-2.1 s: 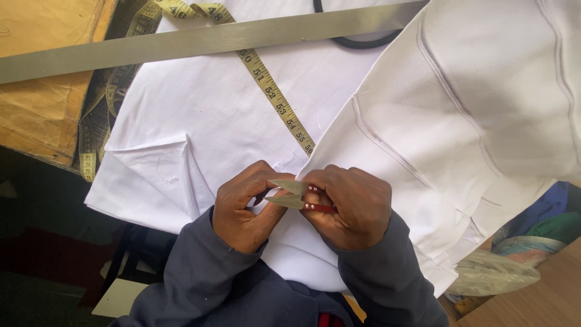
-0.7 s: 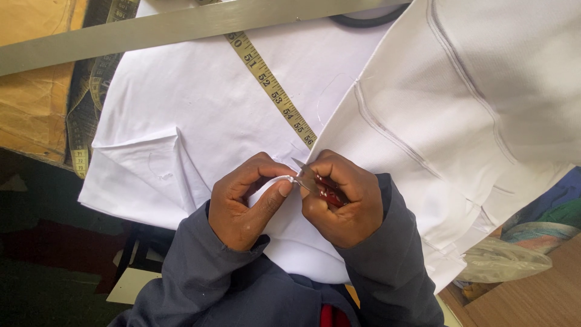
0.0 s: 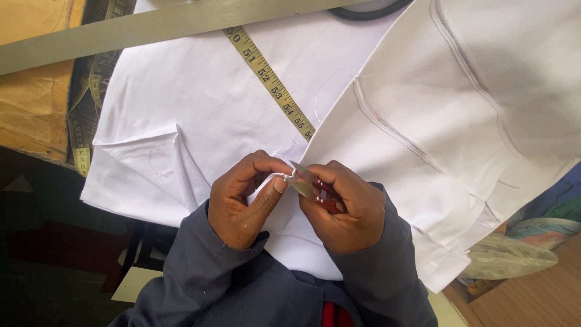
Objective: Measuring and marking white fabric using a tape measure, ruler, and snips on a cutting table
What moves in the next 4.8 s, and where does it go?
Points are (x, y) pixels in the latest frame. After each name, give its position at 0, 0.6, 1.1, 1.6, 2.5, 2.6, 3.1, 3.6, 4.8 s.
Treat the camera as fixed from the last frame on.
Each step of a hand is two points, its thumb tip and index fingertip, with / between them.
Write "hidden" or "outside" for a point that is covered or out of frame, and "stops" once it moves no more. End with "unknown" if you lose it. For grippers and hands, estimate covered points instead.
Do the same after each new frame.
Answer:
red-handled thread snips: (315, 189) (307, 152) (304, 147) (305, 135) (305, 124) (308, 123) (323, 167) (317, 167) (314, 167)
white fabric with parallel seams: (449, 123) (451, 113) (439, 109) (436, 104) (440, 111) (440, 111) (420, 108) stops
left hand: (283, 179)/(293, 171) (282, 169)/(285, 163) (281, 159)/(286, 154) (282, 156)/(282, 156) (284, 150)/(283, 149) (282, 149)/(283, 150) (279, 152)/(282, 154) (280, 155)/(283, 154) (278, 159)/(283, 155)
right hand: (302, 191)/(302, 181) (323, 145)/(288, 128) (306, 149)/(300, 145) (305, 137)/(305, 141) (293, 133)/(301, 132) (294, 134)/(304, 131) (319, 174)/(319, 165) (316, 166)/(313, 168) (313, 170)/(307, 170)

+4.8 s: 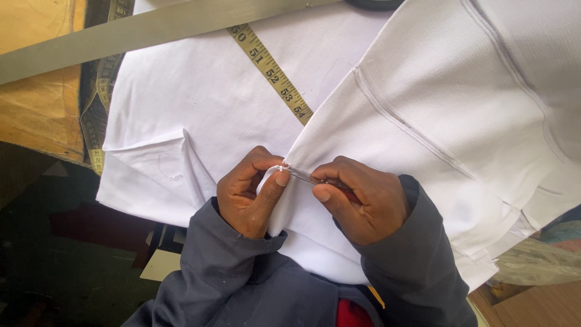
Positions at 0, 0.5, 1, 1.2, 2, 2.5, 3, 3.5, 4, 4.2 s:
red-handled thread snips: (321, 182) (323, 183) (333, 188) (328, 182) (317, 177) (334, 159) (338, 158) (361, 163) (503, 311) (456, 286)
white fabric with parallel seams: (445, 123) (450, 122) (446, 117) (445, 119) (455, 126) (452, 123) (452, 123) (452, 119) (445, 145) (436, 147)
left hand: (283, 172)/(289, 166) (287, 174)/(291, 167) (284, 163)/(285, 159) (292, 168)/(287, 159) (290, 184)/(298, 173) (299, 184)/(305, 179) (298, 183)/(306, 179) (285, 172)/(287, 167) (268, 199)/(262, 187) (275, 242)/(274, 220)
right hand: (320, 188)/(314, 183) (313, 193)/(318, 190) (334, 195)/(325, 188) (333, 192)/(325, 187) (305, 178)/(302, 171) (314, 166)/(312, 172) (316, 165)/(316, 172) (341, 171)/(330, 155) (496, 294)/(482, 306) (435, 280)/(440, 282)

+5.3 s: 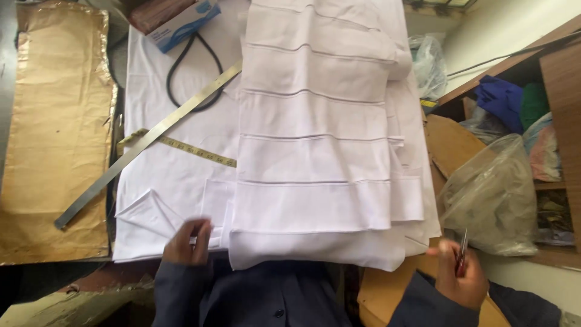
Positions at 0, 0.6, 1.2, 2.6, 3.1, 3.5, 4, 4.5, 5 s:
red-handled thread snips: (462, 253) (317, 195) (316, 187) (403, 183) (412, 178) (421, 174) (414, 178) (419, 176) (414, 179)
white fabric with parallel seams: (315, 123) (315, 123) (315, 123) (321, 102) (332, 112) (334, 111) (347, 107) (347, 111) (347, 113)
left hand: (207, 228)/(208, 226) (220, 176)/(222, 177) (212, 184)/(217, 189) unknown
right hand: (445, 244)/(435, 251) (309, 193)/(308, 196) (307, 180)/(304, 184) (394, 186)/(395, 194) (408, 180)/(386, 173) (424, 177)/(406, 179) (421, 173)/(415, 189) (423, 175)/(429, 183) (418, 177)/(428, 184)

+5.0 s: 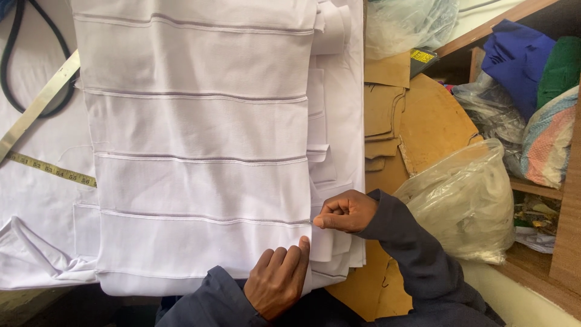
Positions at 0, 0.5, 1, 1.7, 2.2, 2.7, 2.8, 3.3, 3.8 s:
red-handled thread snips: (314, 222) (313, 223) (311, 224) (310, 225) (307, 227) (303, 227) (304, 226) (336, 181) (345, 158)
left hand: (301, 259)/(305, 238) (301, 260)/(304, 239) (301, 262)/(305, 239) (304, 262)/(308, 241) (305, 261)/(311, 241) (305, 262)/(311, 241) (306, 262)/(312, 241) (332, 269)/(316, 248) (293, 184)/(303, 163)
right hand: (317, 222)/(333, 228) (316, 222)/(330, 228) (315, 224)/(328, 230) (314, 226)/(328, 233) (311, 224)/(323, 234) (309, 226)/(327, 234) (309, 227)/(330, 232) (341, 177)/(334, 188) (341, 162)/(337, 165)

